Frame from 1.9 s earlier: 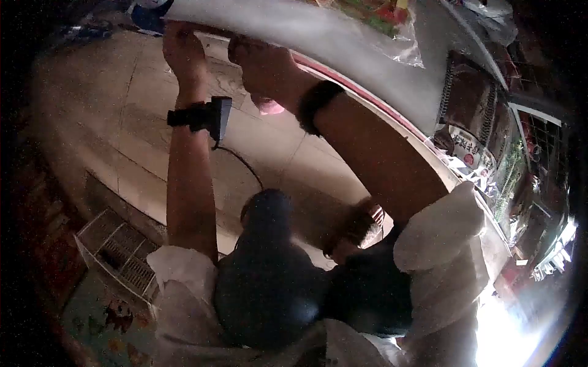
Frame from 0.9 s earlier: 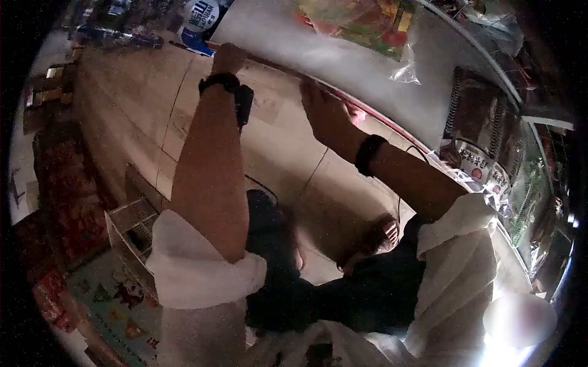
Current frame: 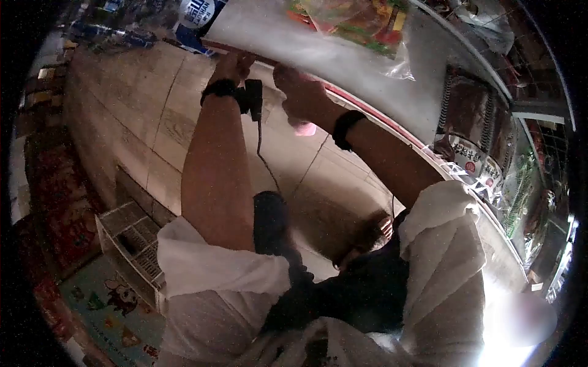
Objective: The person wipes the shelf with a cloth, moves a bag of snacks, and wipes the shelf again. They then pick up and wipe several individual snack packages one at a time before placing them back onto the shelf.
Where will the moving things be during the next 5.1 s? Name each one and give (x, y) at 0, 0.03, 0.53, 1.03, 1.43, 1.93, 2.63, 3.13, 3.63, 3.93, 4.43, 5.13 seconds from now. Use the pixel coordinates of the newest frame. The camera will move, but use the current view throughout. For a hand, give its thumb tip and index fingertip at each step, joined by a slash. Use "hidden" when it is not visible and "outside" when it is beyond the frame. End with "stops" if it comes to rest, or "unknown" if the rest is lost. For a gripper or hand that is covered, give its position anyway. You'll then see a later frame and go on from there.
pink cloth: (301, 124) (301, 125) (304, 131) (304, 132) (303, 129) (301, 130) (301, 130) (301, 136) (304, 130) (308, 131) (365, 163) (412, 189)
long clear plastic shelf strip: (354, 106) (354, 107) (355, 106) (353, 106) (354, 108) (352, 107) (352, 108) (351, 109) (351, 107) (353, 108) (343, 101) (353, 103)
left hand: (246, 45)/(248, 53) (246, 47)/(248, 53) (246, 54)/(245, 58) (236, 44)/(244, 50) (234, 44)/(246, 49) (243, 47)/(247, 51) (250, 51)/(251, 53) (252, 49)/(254, 53) (250, 48)/(256, 51) (251, 51)/(256, 54) (247, 50)/(255, 55) (258, 66)/(256, 62)
right hand: (288, 100)/(280, 75) (288, 101)/(280, 76) (292, 106)/(283, 80) (292, 105)/(281, 82) (292, 103)/(280, 82) (293, 107)/(278, 80) (295, 106)/(281, 86) (290, 111)/(273, 91) (295, 102)/(280, 81) (298, 105)/(285, 82) (363, 144)/(353, 110) (412, 191)/(425, 161)

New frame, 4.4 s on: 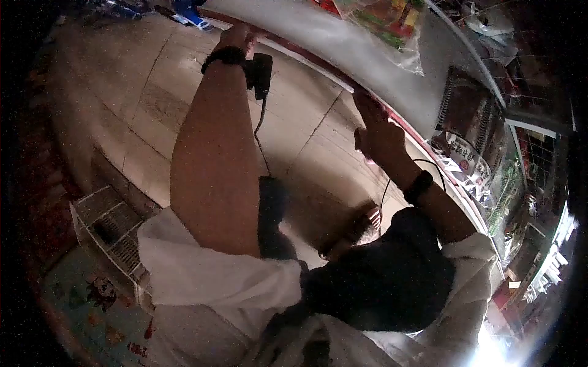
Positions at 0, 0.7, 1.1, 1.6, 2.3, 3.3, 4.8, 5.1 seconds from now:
pink cloth: (366, 151) (407, 182) (431, 206) (424, 199) (280, 46) (305, 36) (301, 48) (302, 48)
long clear plastic shelf strip: (347, 86) (355, 90) (358, 90) (357, 92) hidden (396, 115) (391, 112) (391, 111)
left hand: (248, 23)/(256, 29) (253, 43)/(251, 38) (248, 27)/(252, 27) (253, 22)/(260, 26) (263, 38)/(256, 33) (266, 24)/(264, 29) stops
right hand: (364, 132)/(358, 97) (407, 183)/(421, 155) (430, 199)/(450, 179) (425, 191)/(440, 176) (283, 57)/(278, 49) (301, 65)/(303, 29) (301, 61)/(300, 37) (303, 57)/(299, 27)

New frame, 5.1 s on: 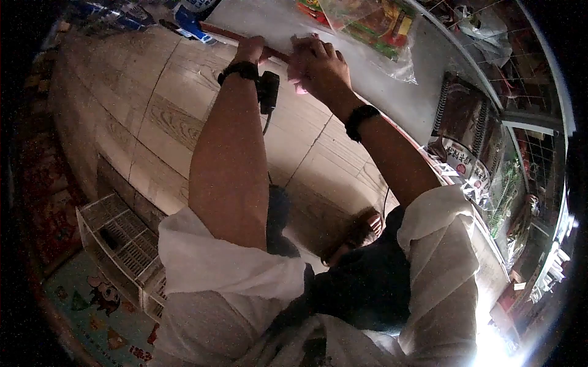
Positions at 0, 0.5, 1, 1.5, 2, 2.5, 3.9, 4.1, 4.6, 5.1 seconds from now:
pink cloth: (300, 62) (300, 61) (299, 60) (300, 53) (308, 42) (311, 43) (312, 41) (311, 41) (309, 40) (309, 36)
left hand: (263, 41)/(267, 46) (262, 35)/(267, 44) (258, 40)/(259, 36) outside outside outside outside outside outside outside

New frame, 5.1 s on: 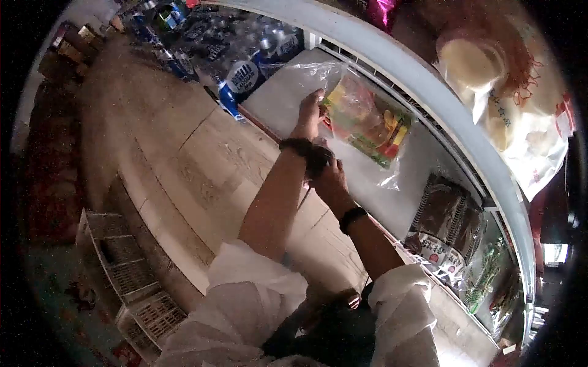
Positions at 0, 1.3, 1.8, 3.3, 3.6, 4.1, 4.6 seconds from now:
pink cloth: (321, 144) (311, 162) (310, 163) (311, 167) (309, 168) (300, 152) (297, 150)
long clear plastic shelf strip: (371, 218) (371, 218) (371, 218) (372, 216) (373, 218) (362, 211) (362, 210)
left hand: (321, 90)/(325, 93) (248, 69)/(233, 54) (220, 96)/(202, 96) (283, 145)/(281, 152) (279, 135)/(280, 147) (261, 126)/(265, 130) (263, 118)/(266, 123)
right hand: (311, 175)/(308, 152) (311, 175)/(310, 152) (315, 173)/(309, 149) (313, 171)/(310, 151) (313, 171)/(309, 152) (298, 159)/(297, 145) (298, 159)/(299, 138)

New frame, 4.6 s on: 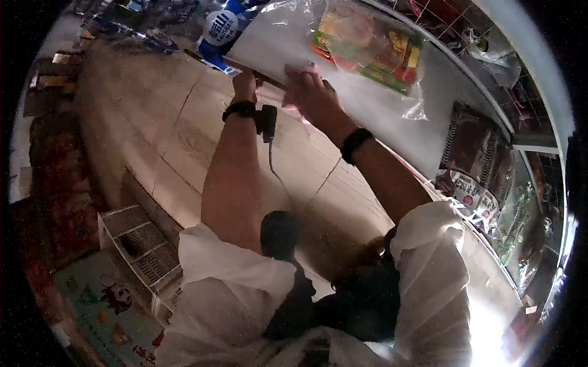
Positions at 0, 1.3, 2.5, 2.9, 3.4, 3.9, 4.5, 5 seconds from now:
pink cloth: (295, 87) (297, 87) (293, 90) (296, 93) (294, 91) (297, 100) (299, 102) (315, 128)
long clear plastic shelf strip: (383, 147) (385, 150) (391, 154) (393, 153) (394, 154) (394, 158) (387, 152) (378, 158)
left hand: (253, 64)/(258, 68) (252, 80)/(258, 83) (239, 73)/(231, 67) (233, 69)/(227, 63) (229, 73)/(222, 64) (230, 82)/(221, 81) (236, 84)/(220, 87) (233, 97)/(226, 93)
right hand: (298, 97)/(294, 73) (298, 102)/(293, 81) (300, 112)/(288, 78) (303, 111)/(291, 78) (301, 109)/(291, 76) (303, 108)/(293, 78) (296, 109)/(292, 81) (330, 155)/(315, 139)

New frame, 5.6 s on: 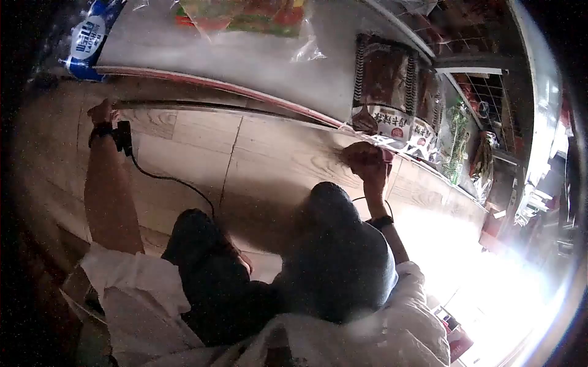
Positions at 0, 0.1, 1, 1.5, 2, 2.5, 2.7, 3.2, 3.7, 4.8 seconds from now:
pink cloth: (364, 157) (363, 157) (311, 136) (344, 151) (280, 125) (273, 124) (249, 135) (237, 157) (231, 170) (239, 121)
long clear plastic shelf strip: (266, 114) (267, 114) (253, 117) (259, 117) (237, 111) (243, 114) (220, 111) (234, 110) stops
left hand: (110, 97)/(102, 108) (114, 93)/(103, 106) (109, 103)/(113, 111) (115, 109)/(119, 115) (146, 91)/(140, 83) (203, 116)/(203, 106) (202, 116)/(202, 106) (212, 150)/(217, 125) (234, 155)/(236, 150) (253, 136)/(257, 111)
right hand: (367, 162)/(372, 151) (376, 160)/(379, 151) (289, 151)/(290, 134) (328, 160)/(331, 142) (266, 146)/(262, 134) (264, 152)/(264, 151) (235, 150)/(232, 147) (239, 144)/(239, 134) (275, 146)/(266, 125) (290, 135)/(286, 120)

